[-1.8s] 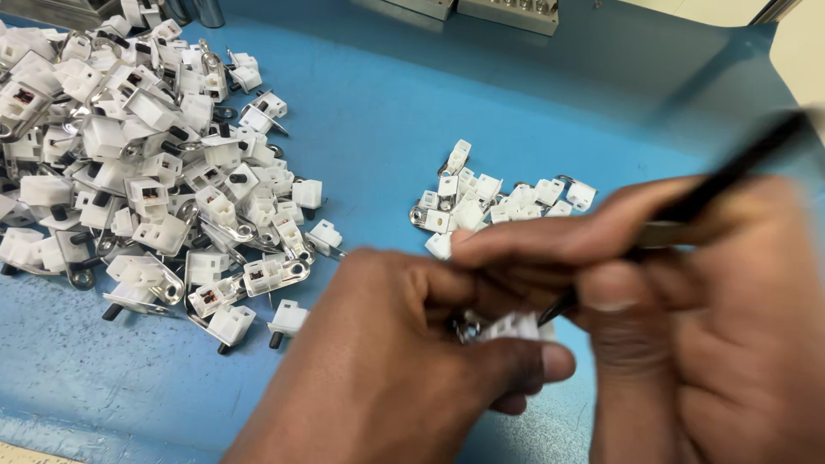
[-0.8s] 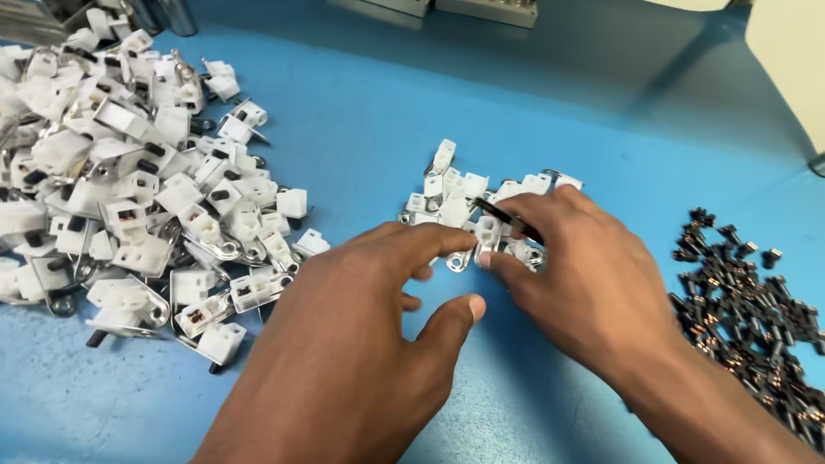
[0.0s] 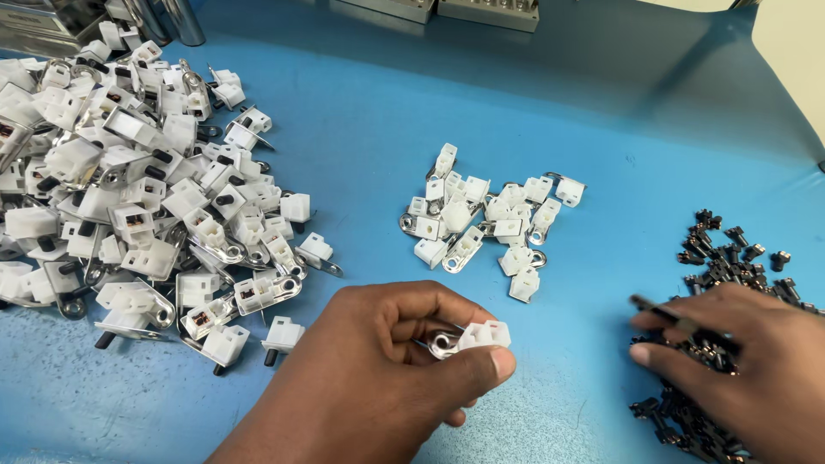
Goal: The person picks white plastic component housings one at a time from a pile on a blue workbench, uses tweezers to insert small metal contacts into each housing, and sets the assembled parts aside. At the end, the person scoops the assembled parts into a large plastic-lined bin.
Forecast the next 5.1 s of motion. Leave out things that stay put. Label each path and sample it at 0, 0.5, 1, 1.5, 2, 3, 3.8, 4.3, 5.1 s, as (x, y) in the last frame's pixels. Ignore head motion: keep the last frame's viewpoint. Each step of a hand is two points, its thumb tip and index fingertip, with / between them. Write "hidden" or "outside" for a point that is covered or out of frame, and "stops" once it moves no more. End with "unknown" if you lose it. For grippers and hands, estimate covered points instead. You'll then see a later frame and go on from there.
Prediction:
black tweezers: (686, 325) (697, 209) (638, 250) (674, 203) (668, 132) (484, 235) (679, 315) (644, 291) (669, 221)
white housing with metal tab: (474, 339) (516, 297) (491, 277) (481, 277) (511, 281) hidden hidden hidden hidden
white housing with metal tab: (464, 247) (464, 247) hidden hidden hidden (469, 251) (506, 355) (510, 328) (525, 319)
small black contact plunger: hidden (575, 252) (547, 257) (513, 264) hidden hidden hidden hidden hidden
left hand: (512, 354)/(501, 354) (545, 323)/(514, 331) (530, 284)/(509, 298) (517, 299)/(496, 294) (540, 311)/(521, 306) (138, 123)/(135, 81) (492, 384)/(515, 349) (532, 362)/(520, 339) (557, 346)/(519, 343)
right hand: (648, 352)/(659, 335) (601, 238)/(598, 227) (525, 257)/(541, 236) (677, 177)/(647, 170) (666, 140)/(659, 129) (483, 265)/(511, 246) (666, 349)/(668, 332) (624, 331)/(636, 328) (575, 275)/(581, 240)

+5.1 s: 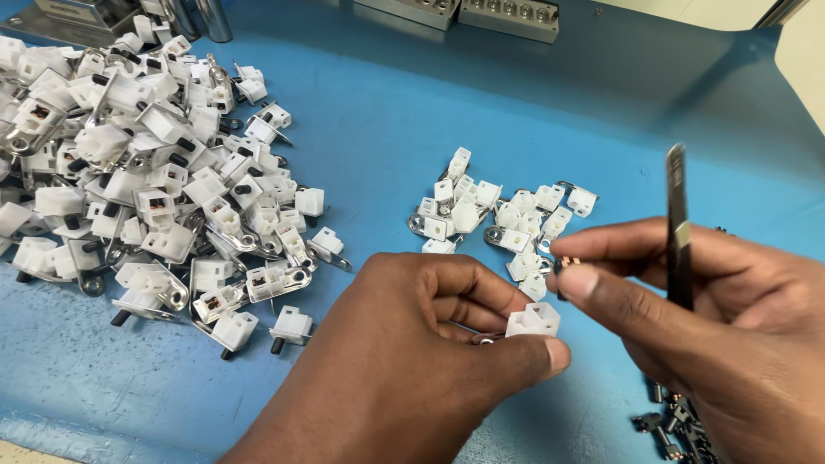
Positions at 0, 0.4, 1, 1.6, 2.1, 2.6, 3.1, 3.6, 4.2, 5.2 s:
black tweezers: (679, 235) (571, 337) (665, 160) (665, 238) (591, 279) (684, 300) (663, 294) (611, 301) (636, 290) (647, 198)
white housing with metal tab: (528, 324) (494, 302) (501, 295) (111, 55) hidden hidden hidden hidden hidden hidden
white housing with metal tab: (532, 287) (532, 287) (532, 287) (532, 287) (530, 308) (476, 336) (461, 326) (480, 312) (502, 300) (487, 310)
small black contact plunger: hidden hidden hidden hidden hidden (653, 321) (597, 319) (566, 310) (514, 295) hidden
left hand: (559, 351)/(521, 347) (527, 321)/(514, 325) (525, 322)/(503, 316) (195, 98)/(190, 88) (403, 265)/(390, 183) (517, 367)/(497, 355) (506, 360)/(485, 338) (514, 346)/(493, 338) (548, 333)/(536, 343) (506, 336)/(475, 312)
right hand: (582, 284)/(590, 250) (584, 288)/(580, 256) (602, 173)/(589, 167) (613, 255)/(612, 249) (540, 313)/(555, 320) (655, 331)/(670, 320) (611, 318)/(637, 321) (600, 326)/(613, 320) (559, 305)/(556, 285) (575, 214)/(549, 204)

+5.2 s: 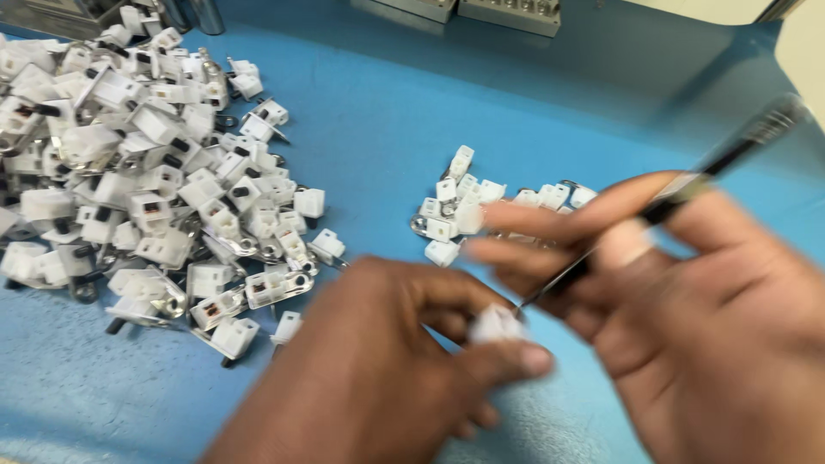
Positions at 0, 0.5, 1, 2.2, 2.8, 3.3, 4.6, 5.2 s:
black tweezers: (664, 206) (556, 262) (720, 314) (698, 222) (613, 227) (685, 169) (702, 311) (726, 256)
white housing with metal tab: (531, 274) (532, 275) (484, 355) (517, 317) (501, 280) (517, 302) hidden hidden
white housing with metal tab: (516, 236) (516, 236) (516, 236) (516, 236) hidden hidden (490, 328) (523, 308)
small black contact plunger: hidden hidden hidden (593, 271) (508, 271) hidden hidden hidden
left hand: (511, 347)/(478, 320) (189, 144)/(164, 76) (506, 392)/(496, 384) (554, 354)/(526, 351) (542, 304)/(524, 297) (540, 337)/(523, 346) (530, 346)/(498, 329) (553, 339)/(542, 332)
right hand: (587, 223)/(558, 211) (540, 297)/(568, 278) (647, 334)/(657, 319) (609, 272)/(609, 253) (602, 231)/(568, 218) (557, 173)/(544, 163) (671, 340)/(693, 337) (608, 283)/(611, 257)

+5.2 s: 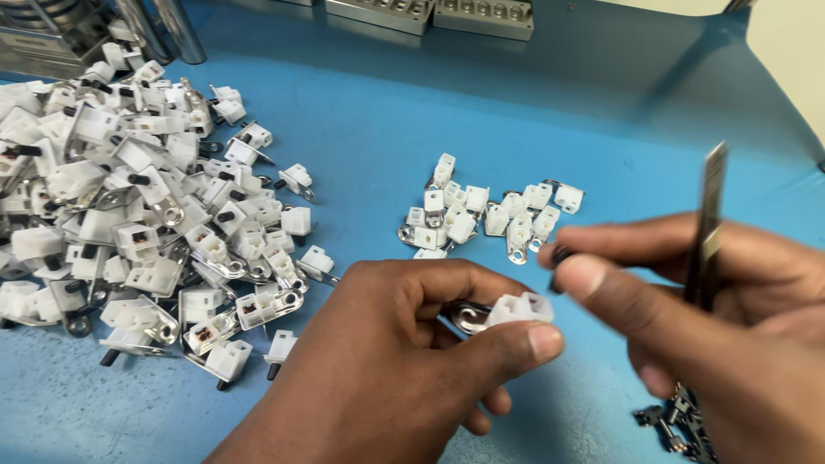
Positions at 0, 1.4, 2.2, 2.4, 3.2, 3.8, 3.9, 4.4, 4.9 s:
black tweezers: (705, 245) (674, 193) (564, 255) (634, 312) (731, 209) (733, 208) (724, 190) (713, 209) (695, 240)
white housing with metal tab: (518, 236) hidden (510, 279) (503, 368) (558, 331) (552, 310) (558, 313) (501, 330) hidden
small black contact plunger: hidden hidden hidden hidden (611, 261) (557, 301) (566, 306) hidden hidden
left hand: (540, 340)/(531, 333) (541, 350)/(537, 332) (398, 274)/(393, 222) (519, 402)/(501, 370) (591, 370)/(566, 352) (583, 353)/(547, 317) (592, 355)/(557, 322) (488, 340)/(479, 331) (300, 178)/(289, 131)
right hand: (594, 280)/(596, 254) (587, 226)/(567, 214) (531, 309)/(546, 298) (594, 353)/(592, 334) (634, 250)/(621, 241) (749, 152)/(706, 135) (753, 148)/(709, 132) (716, 220)/(694, 203) (693, 264)/(687, 252)

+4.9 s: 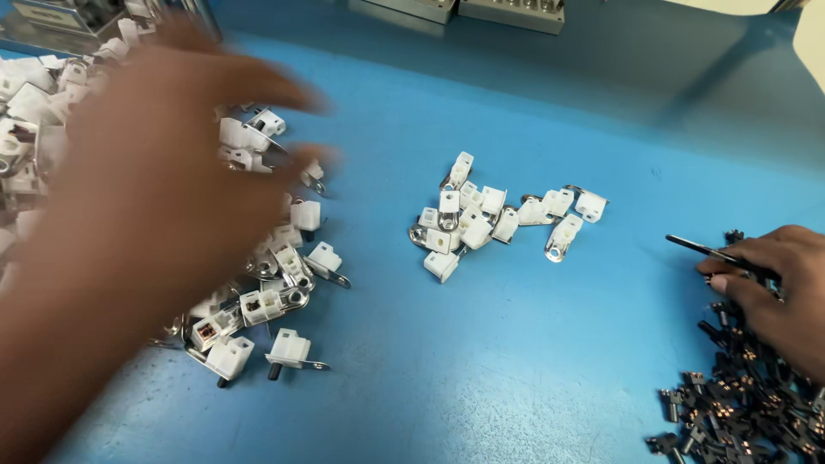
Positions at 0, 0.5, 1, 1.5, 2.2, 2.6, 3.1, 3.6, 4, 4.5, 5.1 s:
black tweezers: (719, 255) (635, 314) (727, 218) (759, 211) (710, 224) (742, 281) (604, 327) (665, 252) (653, 273) (632, 241) (730, 176)
white housing with metal tab: (563, 237) (579, 234) (550, 312) (536, 306) (541, 341) hidden hidden hidden hidden hidden hidden
white housing with metal tab: (589, 206) (589, 206) (589, 206) (589, 206) (589, 206) (589, 206) (561, 240) (518, 292) (524, 283) (512, 299) (539, 309)
small black contact plunger: hidden (607, 324) (588, 269) (563, 299) hidden hidden hidden hidden hidden hidden hidden
small black contact plunger: hidden hidden hidden hidden hidden hidden (585, 333) (611, 294) (555, 255) (535, 287) hidden
left hand: (312, 172)/(303, 122) (569, 243)/(569, 219) (588, 346)/(571, 331) (571, 352)/(536, 324) (557, 375)/(539, 359) (145, 183)/(134, 167) (584, 221)/(605, 198) (543, 300)/(542, 293) (557, 300)/(546, 306) (542, 326)/(528, 316) (586, 338)/(571, 327)
right hand: (715, 281)/(710, 267) (608, 331)/(614, 305) (623, 271)/(619, 246) (748, 195)/(693, 186) (659, 271)/(625, 258) (718, 313)/(729, 300) (603, 353)/(608, 340) (632, 283)/(622, 278) (580, 279)/(583, 249) (620, 264)/(599, 252) (631, 209)/(609, 192)

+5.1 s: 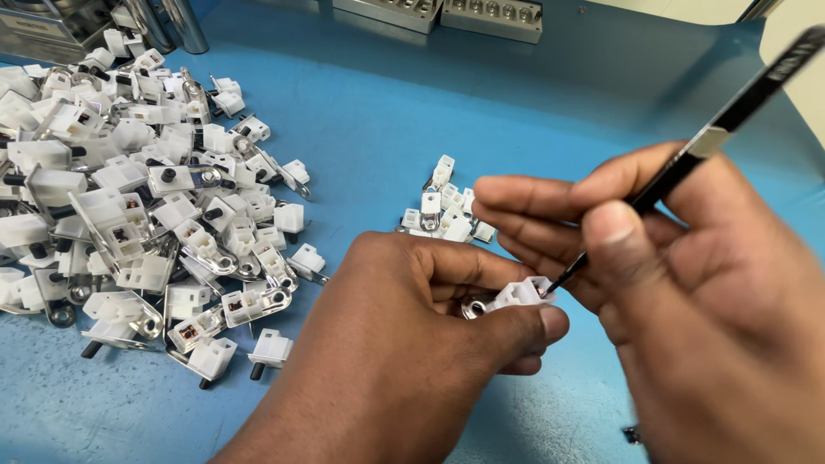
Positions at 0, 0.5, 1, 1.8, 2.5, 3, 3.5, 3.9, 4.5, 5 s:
black tweezers: (677, 168) (752, 195) (713, 275) (690, 175) (761, 202) (691, 208) (566, 203) (694, 334) (624, 303) (679, 251)
white housing with metal tab: (516, 296) (422, 286) hidden hidden hidden hidden hidden hidden hidden hidden
white housing with metal tab: (539, 201) (539, 201) (539, 201) (549, 256) (567, 296) (497, 312) hidden hidden hidden hidden
white housing with metal tab: (515, 212) (515, 212) (515, 212) (515, 212) (515, 212) (518, 221) (521, 229) (481, 367) (504, 358) (546, 325)
small black contact plunger: hidden hidden (661, 293) (583, 257) (597, 291) hidden hidden hidden hidden hidden
left hand: (560, 323)/(549, 315) (436, 293)/(432, 267) (388, 174)/(394, 115) (589, 272)/(561, 265) (599, 331)/(568, 310) (508, 312)/(488, 300) (222, 162)/(198, 99) (514, 396)/(496, 380) (523, 385)/(506, 371) (563, 361)/(556, 342)
right hand: (593, 200)/(575, 185) (673, 229)/(652, 213) (665, 313)/(685, 308) (630, 238)/(629, 255) (786, 165)/(741, 152) (634, 219)/(617, 197) (526, 256)/(537, 251) (635, 372)/(645, 359) (610, 328)/(620, 320) (594, 303)/(596, 285)

